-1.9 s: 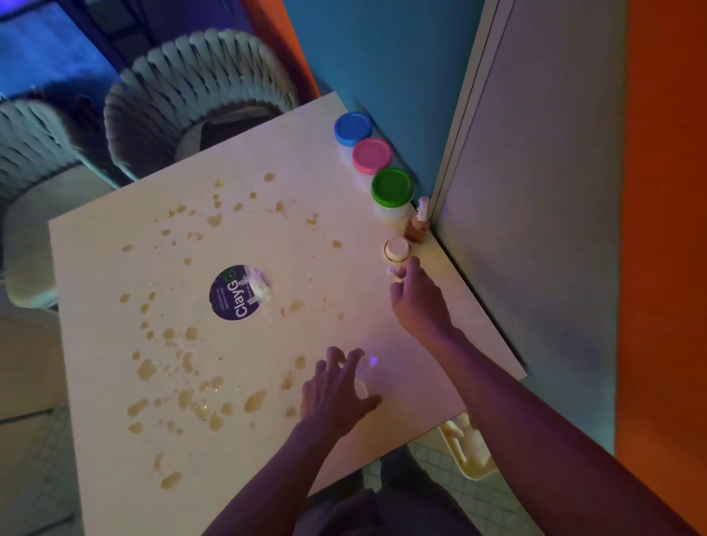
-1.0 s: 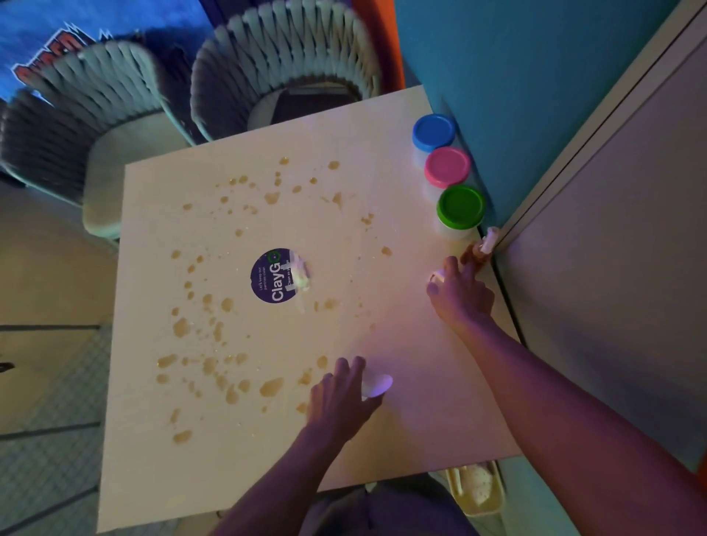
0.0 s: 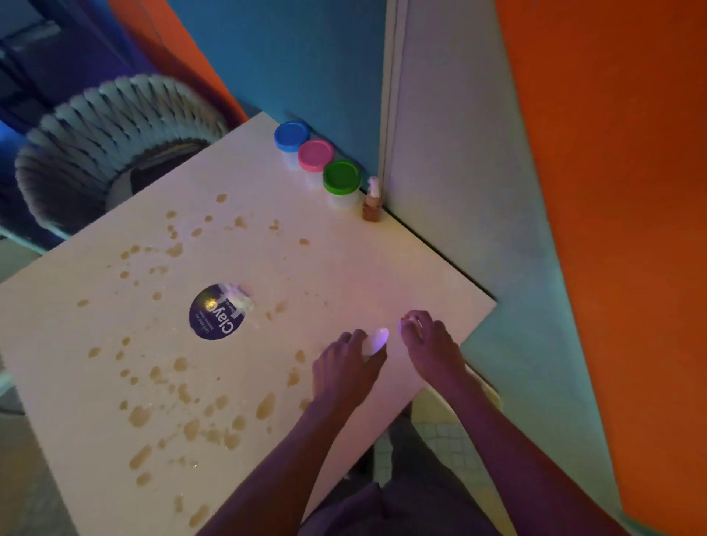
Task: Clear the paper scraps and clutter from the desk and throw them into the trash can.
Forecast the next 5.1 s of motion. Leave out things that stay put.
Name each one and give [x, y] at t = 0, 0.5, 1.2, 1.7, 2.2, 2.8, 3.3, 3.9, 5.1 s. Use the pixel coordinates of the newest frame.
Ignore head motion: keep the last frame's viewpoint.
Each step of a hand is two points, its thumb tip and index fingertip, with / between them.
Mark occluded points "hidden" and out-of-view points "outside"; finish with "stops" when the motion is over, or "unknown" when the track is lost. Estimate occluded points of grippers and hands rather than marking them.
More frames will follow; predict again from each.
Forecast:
clear plastic cup: [376, 341] [450, 415] [511, 487] [514, 438] [479, 399] [469, 390] hidden hidden hidden
small white cup with paper scraps: [410, 324] [479, 431] outside [535, 479] [493, 413] [478, 398] hidden hidden hidden
left hand: [383, 345]/[364, 344] [459, 428]/[441, 406] [523, 498]/[497, 475] [524, 446]/[502, 428] [482, 405]/[473, 391] [462, 398]/[470, 382] [464, 401]/[473, 382] [474, 429]/[478, 408] [401, 448]/[396, 407]
right hand: [403, 323]/[405, 324] [480, 422]/[469, 423] [544, 527]/[544, 514] [540, 464]/[526, 472] [502, 408]/[498, 409] [469, 398]/[475, 393] [474, 400]/[483, 396] [488, 428]/[493, 421] [428, 445]/[437, 411]

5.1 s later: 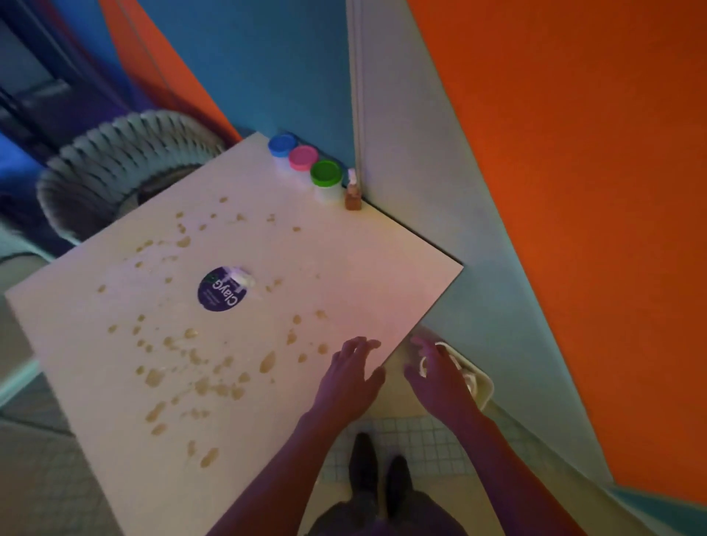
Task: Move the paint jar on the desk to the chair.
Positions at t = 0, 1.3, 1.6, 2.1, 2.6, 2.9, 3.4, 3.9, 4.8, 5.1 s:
left hand: [383, 367]/[377, 339] [140, 471]/[132, 438] [104, 475]/[103, 439] [96, 463]/[94, 423] [42, 411]/[51, 373] [7, 380]/[16, 344] [74, 310]/[89, 282] [145, 232]/[156, 208] [253, 134]/[260, 108] [273, 144]/[278, 126]
right hand: [406, 364]/[412, 339] [184, 446]/[194, 415] [146, 458]/[161, 426] [139, 454]/[154, 420] [89, 412]/[112, 385] [66, 384]/[90, 361] [124, 324]/[147, 308] [176, 255]/[196, 242] [282, 158]/[307, 157] [305, 165]/[329, 160]

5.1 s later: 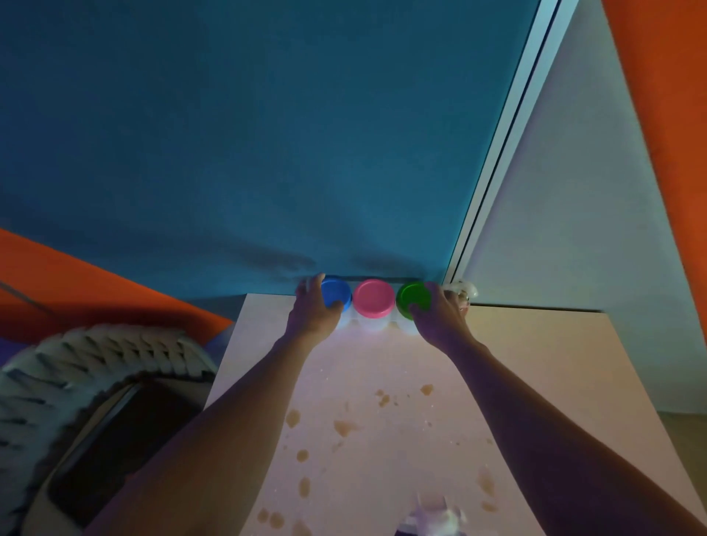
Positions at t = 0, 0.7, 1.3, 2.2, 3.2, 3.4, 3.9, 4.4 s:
set of three paint jars with blue, pink and green lids: [373, 303] [365, 315] [332, 388] outside hidden hidden hidden outside
left hand: [337, 301]/[320, 275] [321, 316]/[307, 294] [271, 412]/[248, 374] outside unknown
right hand: [413, 305]/[427, 283] [421, 312]/[430, 296] [407, 384]/[411, 363] outside unknown

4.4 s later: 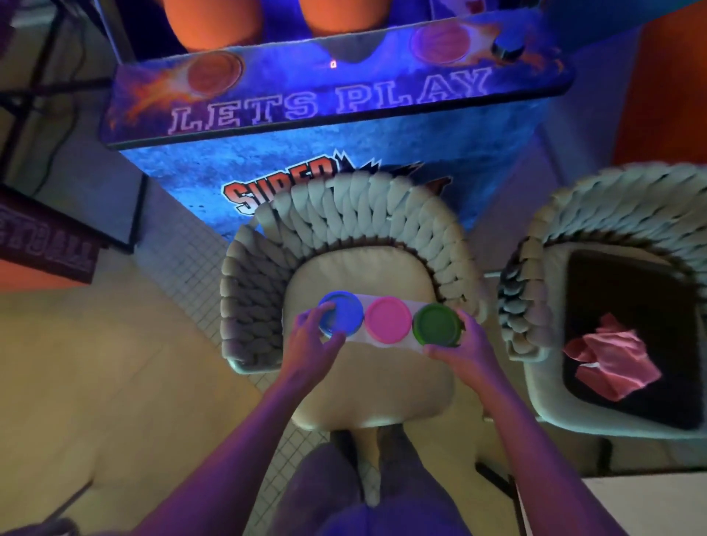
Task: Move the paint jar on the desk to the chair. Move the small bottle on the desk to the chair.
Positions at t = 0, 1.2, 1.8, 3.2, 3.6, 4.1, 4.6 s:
set of three paint jars with blue, pink and green lids: [388, 320] [367, 260] stops
left hand: [342, 334]/[335, 306] [343, 266]/[333, 253] [351, 286]/[344, 264] [515, 429]/[549, 387] outside outside unknown
right hand: [421, 351]/[456, 310] [389, 270]/[405, 249] [395, 288]/[420, 262] [549, 472]/[605, 460] outside outside outside

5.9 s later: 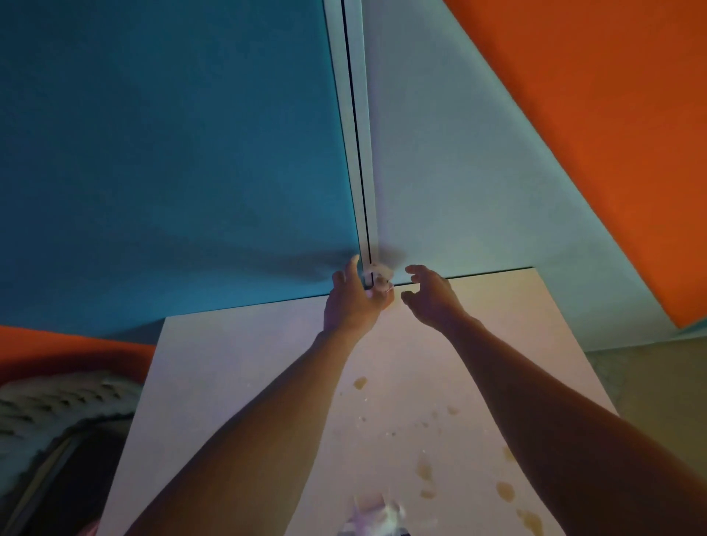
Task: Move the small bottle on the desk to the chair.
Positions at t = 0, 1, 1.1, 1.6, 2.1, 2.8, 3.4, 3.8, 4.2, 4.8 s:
small amber spray bottle: [380, 284] [360, 322] [353, 338] [282, 532] outside hidden hidden outside outside outside
left hand: [389, 280]/[354, 256] [365, 335]/[344, 297] [353, 356]/[330, 310] outside/[225, 497] outside unknown
right hand: [406, 296]/[408, 269] [373, 336]/[371, 318] [365, 355]/[362, 334] outside outside unknown

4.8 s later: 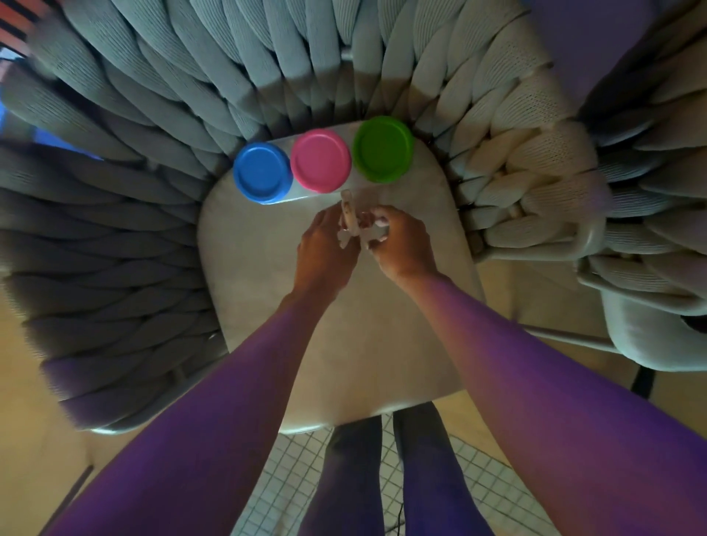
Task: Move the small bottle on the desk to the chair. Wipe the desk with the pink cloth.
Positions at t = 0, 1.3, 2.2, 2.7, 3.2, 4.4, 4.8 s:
left hand: [355, 239]/[346, 204] outside/[634, 495] unknown
right hand: [372, 244]/[371, 212] outside unknown

